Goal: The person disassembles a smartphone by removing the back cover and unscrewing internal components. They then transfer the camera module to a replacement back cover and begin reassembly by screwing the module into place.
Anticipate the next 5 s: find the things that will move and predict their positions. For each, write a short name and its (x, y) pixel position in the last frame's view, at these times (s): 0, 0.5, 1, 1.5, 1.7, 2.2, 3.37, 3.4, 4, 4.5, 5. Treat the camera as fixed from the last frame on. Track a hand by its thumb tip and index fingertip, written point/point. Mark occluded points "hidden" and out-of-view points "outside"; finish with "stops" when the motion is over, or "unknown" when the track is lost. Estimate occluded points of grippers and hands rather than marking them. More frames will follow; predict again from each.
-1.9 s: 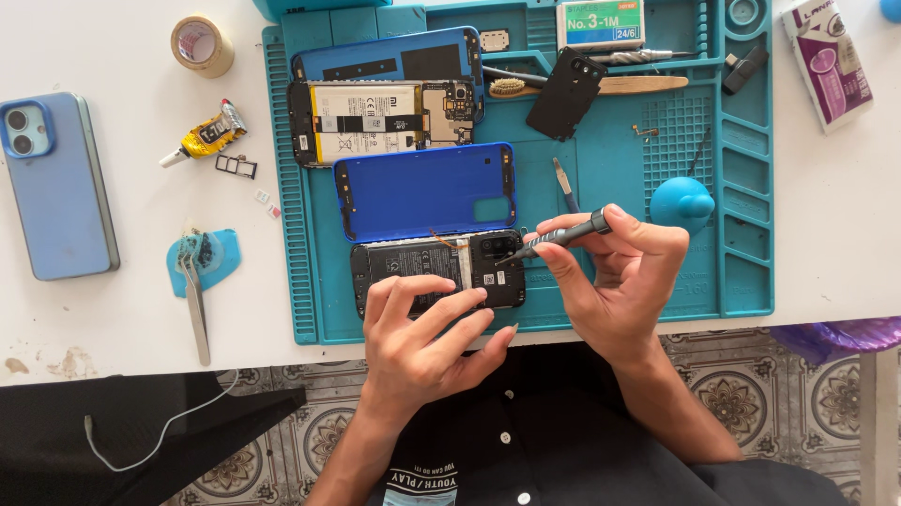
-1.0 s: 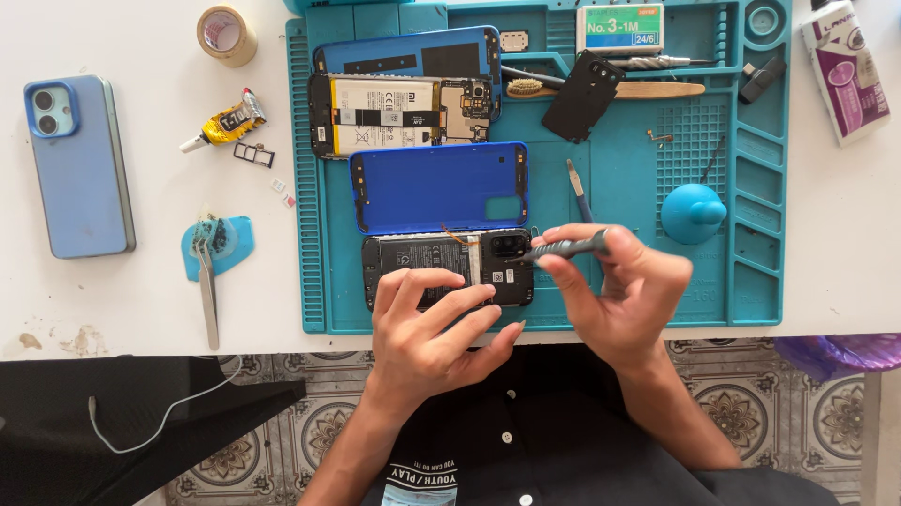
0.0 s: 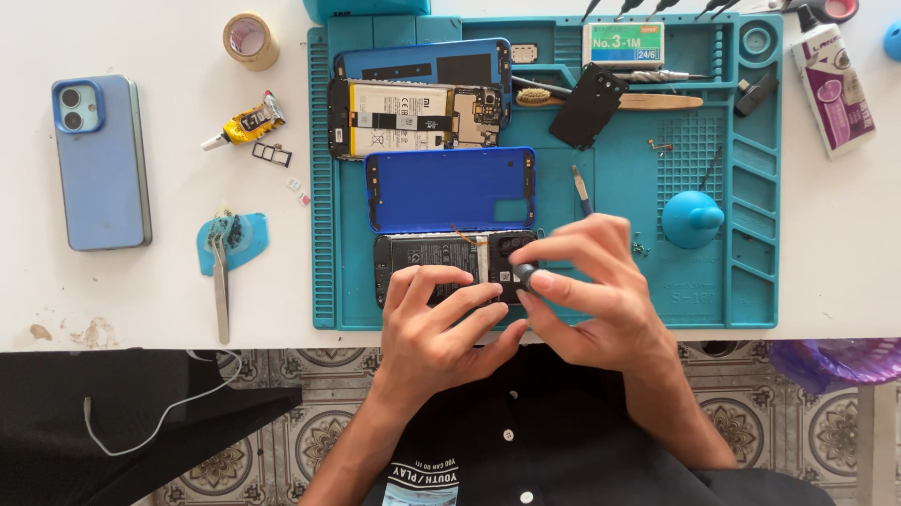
dark grey precision screwdriver: (524, 273) (520, 272) (527, 268) (573, 258) (572, 258) (557, 270) (533, 276) (532, 282) (566, 283) (725, 229) (724, 230)
right hand: (523, 291)/(526, 272) (508, 296)/(523, 275) (517, 277)/(536, 263) (560, 275)/(612, 239) (558, 274)/(610, 239) (532, 285)/(578, 262) (528, 305)/(534, 294) (529, 301)/(530, 297) (556, 299)/(569, 296) (711, 241)/(789, 228) (711, 240)/(796, 221)

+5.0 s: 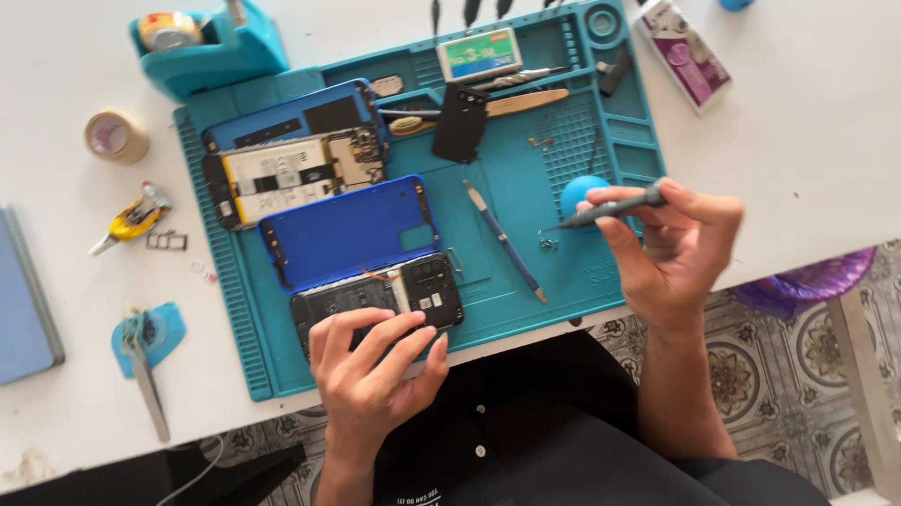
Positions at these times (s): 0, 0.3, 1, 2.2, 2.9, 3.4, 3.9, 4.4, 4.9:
dark grey precision screwdriver: (608, 209) (515, 233) (497, 218) (487, 231) (491, 224) (490, 222) (495, 224) (469, 271) (470, 273)
left hand: (438, 335)/(427, 333) (441, 337)/(427, 333) (485, 356)/(453, 294) (484, 353)/(453, 296) (483, 353)/(453, 297) (484, 353)/(452, 298) (483, 354)/(450, 298) (430, 318)/(410, 305) (428, 318)/(414, 306)
right hand: (603, 220)/(664, 188) (502, 247)/(560, 211) (486, 222)/(540, 190) (487, 241)/(523, 204) (491, 234)/(523, 192) (490, 230)/(525, 189) (493, 233)/(533, 196) (472, 282)/(510, 228) (471, 283)/(508, 230)

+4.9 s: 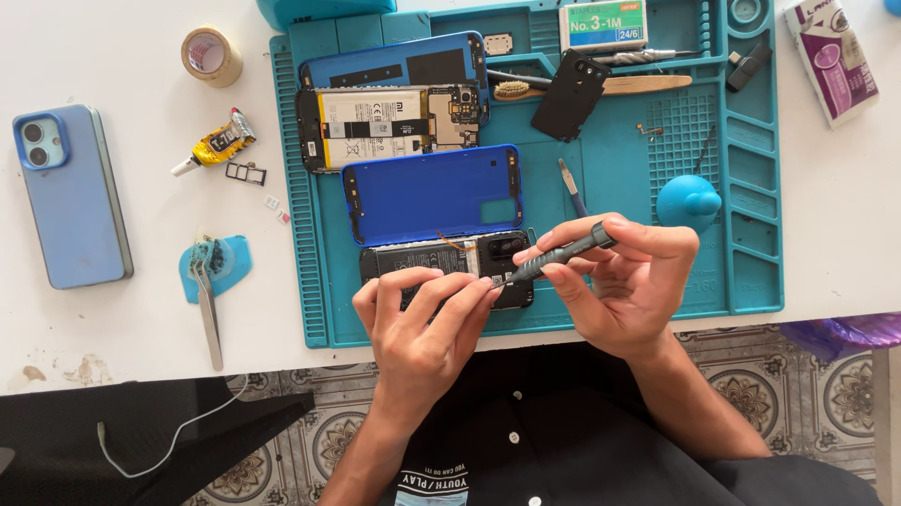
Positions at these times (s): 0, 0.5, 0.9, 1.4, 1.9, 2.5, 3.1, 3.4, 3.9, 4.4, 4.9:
dark grey precision screwdriver: (558, 256) (554, 260) (575, 232) (565, 232) (547, 233) (550, 231) (534, 235) (539, 234) (543, 234) (697, 197) (726, 195)
left hand: (494, 294)/(484, 280) (493, 292)/(481, 279) (509, 302)/(481, 274) (507, 303)/(485, 282) (505, 301)/(484, 282) (503, 300)/(484, 280) (502, 295)/(481, 278) (500, 295)/(480, 278) (501, 294)/(481, 277) (510, 292)/(490, 270) (496, 309)/(495, 251)
right hand: (553, 266)/(614, 217) (547, 276)/(607, 226) (568, 245)/(622, 214) (559, 244)/(588, 218) (527, 268)/(564, 228) (526, 277)/(565, 224) (522, 251)/(537, 232) (526, 252)/(543, 233) (528, 247)/(555, 235) (673, 209)/(765, 187) (706, 206)/(780, 179)

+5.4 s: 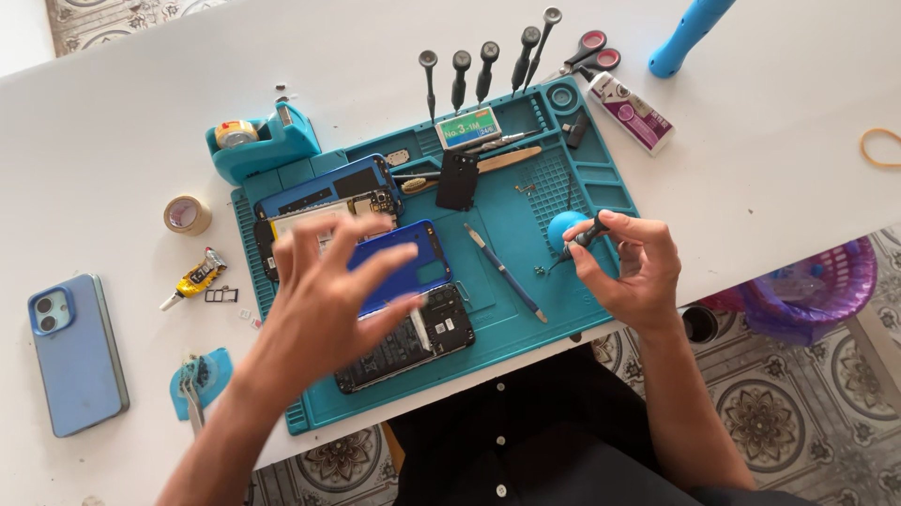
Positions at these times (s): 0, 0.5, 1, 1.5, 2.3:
dark grey precision screwdriver: (581, 240) (565, 239) (509, 241) (502, 243) (495, 251)
left hand: (422, 312)/(408, 258) (448, 307)/(433, 262) (451, 300)/(441, 265) (456, 297)/(447, 280) (443, 293)/(440, 278)
right hand: (576, 247)/(607, 216) (561, 248)/(605, 220) (502, 244)/(548, 222) (492, 245)/(538, 226) (483, 253)/(532, 235)

